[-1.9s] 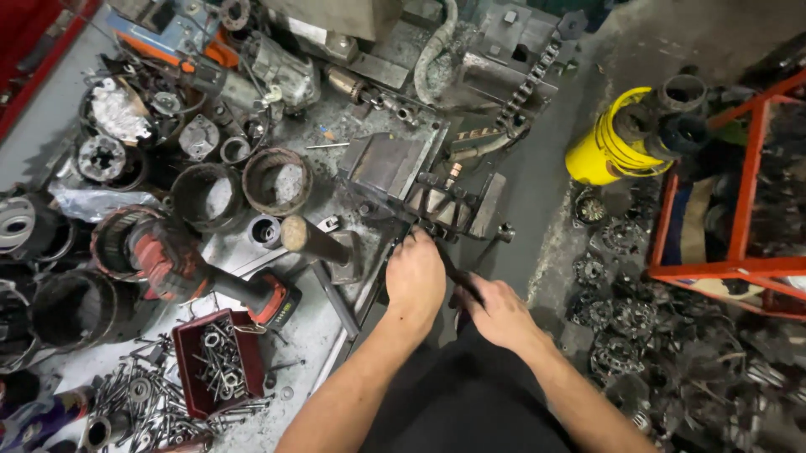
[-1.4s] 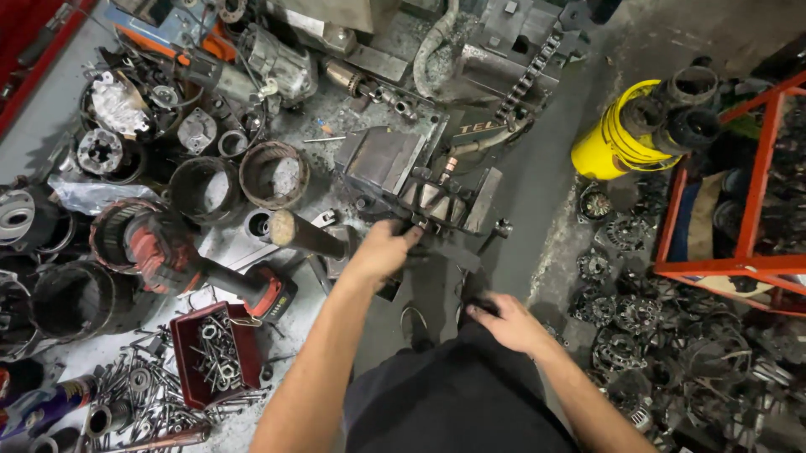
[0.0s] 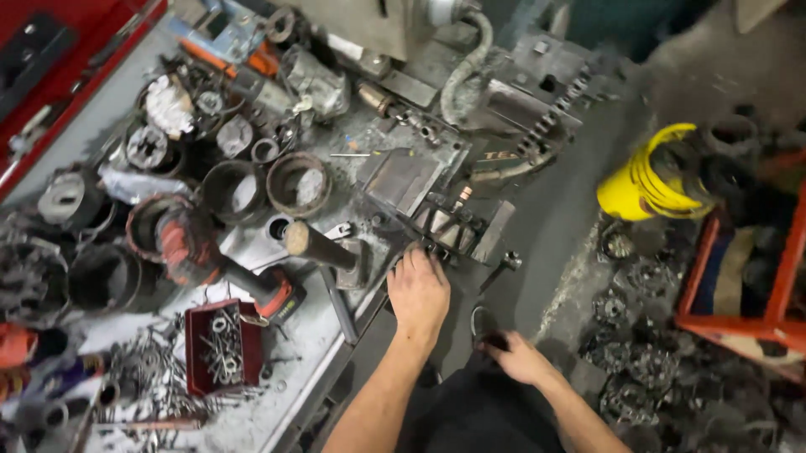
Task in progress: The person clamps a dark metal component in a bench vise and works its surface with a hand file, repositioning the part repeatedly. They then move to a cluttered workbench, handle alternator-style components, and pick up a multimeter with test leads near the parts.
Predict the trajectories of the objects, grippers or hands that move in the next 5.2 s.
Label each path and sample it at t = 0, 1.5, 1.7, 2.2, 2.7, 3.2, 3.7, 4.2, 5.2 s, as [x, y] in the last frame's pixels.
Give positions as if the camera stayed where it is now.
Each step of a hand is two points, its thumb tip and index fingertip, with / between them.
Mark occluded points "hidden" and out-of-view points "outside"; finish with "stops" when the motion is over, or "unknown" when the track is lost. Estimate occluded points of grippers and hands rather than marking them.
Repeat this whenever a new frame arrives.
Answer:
dark strip of emery cloth: [428, 252] [424, 264] [424, 264] [424, 246] [439, 272] [421, 253] [422, 263] [424, 269] [397, 261]
left hand: [433, 256]/[420, 248] [411, 251]/[416, 253] [423, 250]/[425, 263] [444, 263]/[420, 246] [424, 255]/[412, 263] [409, 250]/[420, 259] [420, 258]/[423, 259] [434, 253]/[436, 248] [417, 252]/[396, 254]
right hand: [488, 347]/[482, 348] [563, 304]/[555, 304] [568, 307]/[561, 306] [566, 306]/[561, 309] [569, 303]/[562, 306] [590, 311]/[583, 310] [474, 281]/[465, 247] [415, 252]/[422, 241] [401, 244]/[408, 225]

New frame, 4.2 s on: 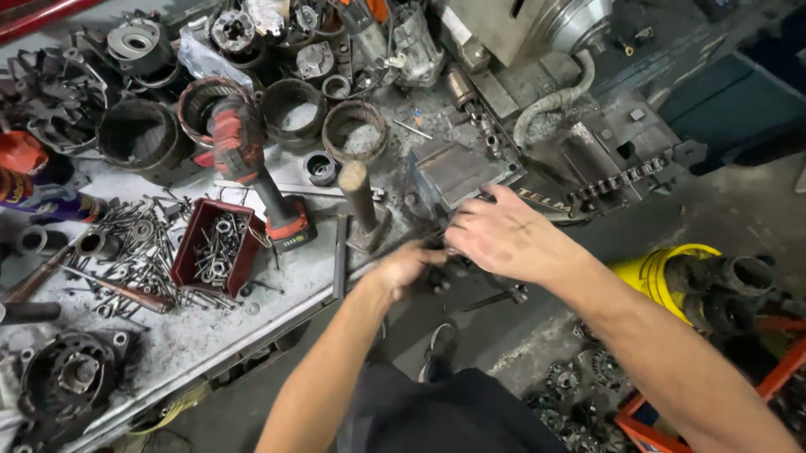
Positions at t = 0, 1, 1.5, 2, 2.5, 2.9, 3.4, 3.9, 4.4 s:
dark strip of emery cloth: [436, 267] [422, 247] [449, 253] [448, 249] [444, 265] [453, 262] [455, 257] [441, 261] [449, 256]
left hand: [454, 257]/[454, 253] [445, 248]/[423, 240] [450, 259]/[443, 247] [456, 256]/[440, 249] [446, 244]/[446, 260] [443, 261]/[441, 250] [451, 260]/[445, 240] [441, 241]/[449, 252] [444, 266]/[441, 244]
right hand: [450, 247]/[460, 239] [439, 233]/[452, 219] [518, 279]/[522, 248] [575, 317]/[577, 293] [596, 338]/[599, 330] [582, 341]/[581, 337] [580, 345]/[579, 341] [564, 361]/[562, 357] [538, 382]/[538, 380]

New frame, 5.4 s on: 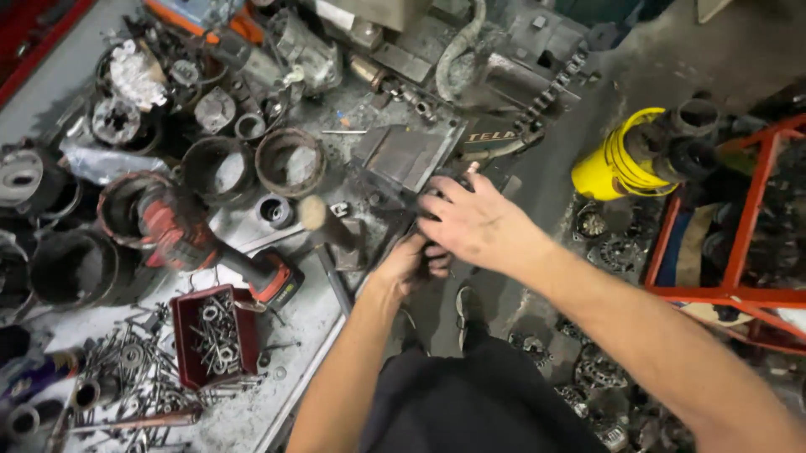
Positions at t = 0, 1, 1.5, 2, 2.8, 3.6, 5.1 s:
dark strip of emery cloth: [428, 255] [408, 237] [436, 231] [434, 244] [430, 244] [433, 234] [435, 231]
left hand: [443, 230]/[437, 237] [428, 223]/[404, 228] [444, 235]/[426, 226] [427, 225]/[427, 242] [423, 226]/[428, 234] [439, 244]/[422, 244] [434, 236]/[421, 235]
right hand: [435, 229]/[426, 217] [420, 215]/[421, 196] [552, 224]/[547, 211] [601, 230]/[596, 221] [612, 247]/[605, 245] [602, 253]/[597, 250] [573, 349]/[571, 350]

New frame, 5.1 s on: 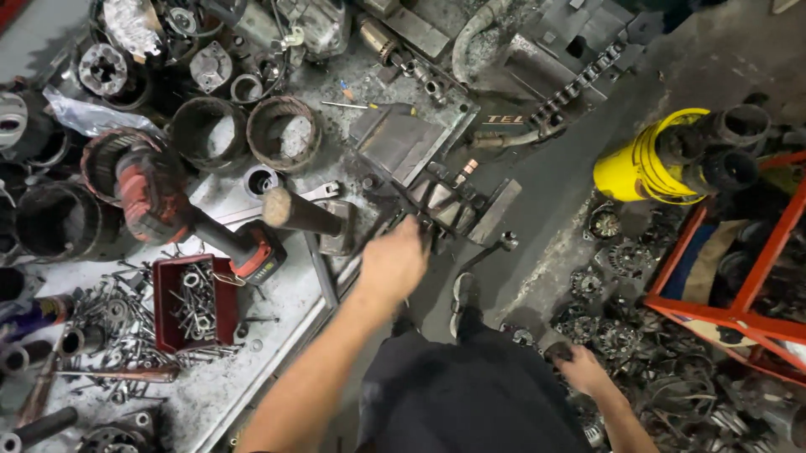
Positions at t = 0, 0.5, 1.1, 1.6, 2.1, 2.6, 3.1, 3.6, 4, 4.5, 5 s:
dark strip of emery cloth: [424, 232] [419, 228] [418, 240] [421, 235] [414, 242] [423, 235] [413, 234] [420, 240] [418, 242] [413, 243] [405, 254]
left hand: [422, 237]/[409, 234] [424, 227]/[420, 228] [409, 213]/[421, 228] [418, 221]/[422, 227] [415, 217]/[422, 229] [427, 235]/[412, 234] [421, 218]/[420, 231] [420, 233]/[423, 235] [411, 219]/[425, 226] [409, 228]/[421, 242] [410, 233]/[410, 249]
right hand: [558, 359]/[556, 359] [553, 376]/[543, 368] [541, 377]/[532, 376] [539, 393]/[532, 389] [534, 389]/[527, 386] [534, 389]/[525, 384] [533, 386]/[523, 382] [535, 400]/[529, 397] [538, 379]/[529, 376] [528, 384]/[522, 375] [530, 371]/[522, 372]

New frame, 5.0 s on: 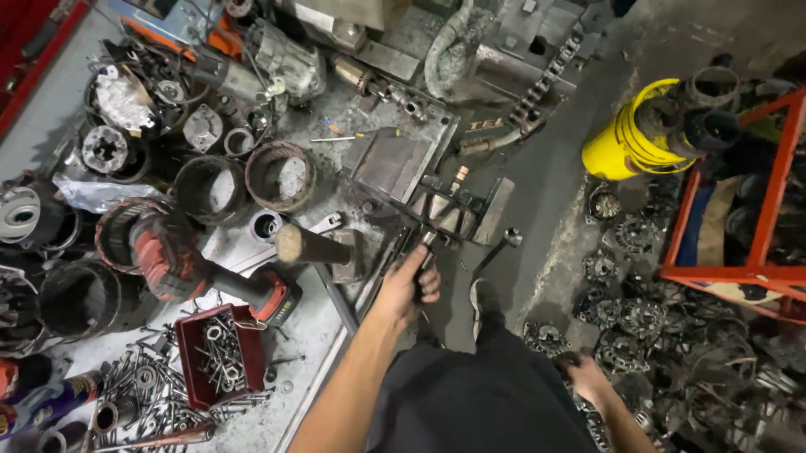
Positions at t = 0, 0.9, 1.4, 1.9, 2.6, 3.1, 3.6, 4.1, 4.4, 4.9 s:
dark strip of emery cloth: [419, 267] [409, 283] [412, 323] [437, 334] [436, 242] stops
left hand: [420, 245]/[423, 261] [399, 256]/[418, 265] [415, 331]/[414, 305] [416, 325]/[411, 309] [418, 226]/[400, 227] [423, 229]/[404, 230] [420, 230]/[399, 227] stops
right hand: [564, 362]/[556, 365] [544, 363]/[547, 349] [428, 342]/[413, 311] [443, 358]/[457, 341] [454, 254]/[457, 262] stops

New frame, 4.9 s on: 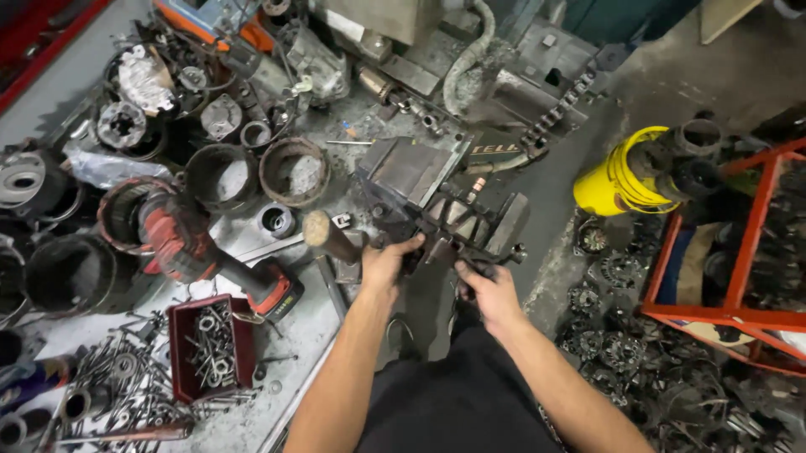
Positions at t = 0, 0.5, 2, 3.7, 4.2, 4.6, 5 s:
dark strip of emery cloth: [441, 252] [441, 248] hidden [429, 371] [431, 372] [440, 353] [461, 308]
left hand: [425, 237]/[409, 235] [426, 237]/[409, 238] [420, 293]/[419, 287] unknown
right hand: [460, 261]/[463, 278] [456, 259]/[461, 274] [417, 349]/[415, 347] [429, 390]/[430, 387] [434, 376]/[434, 375] unknown

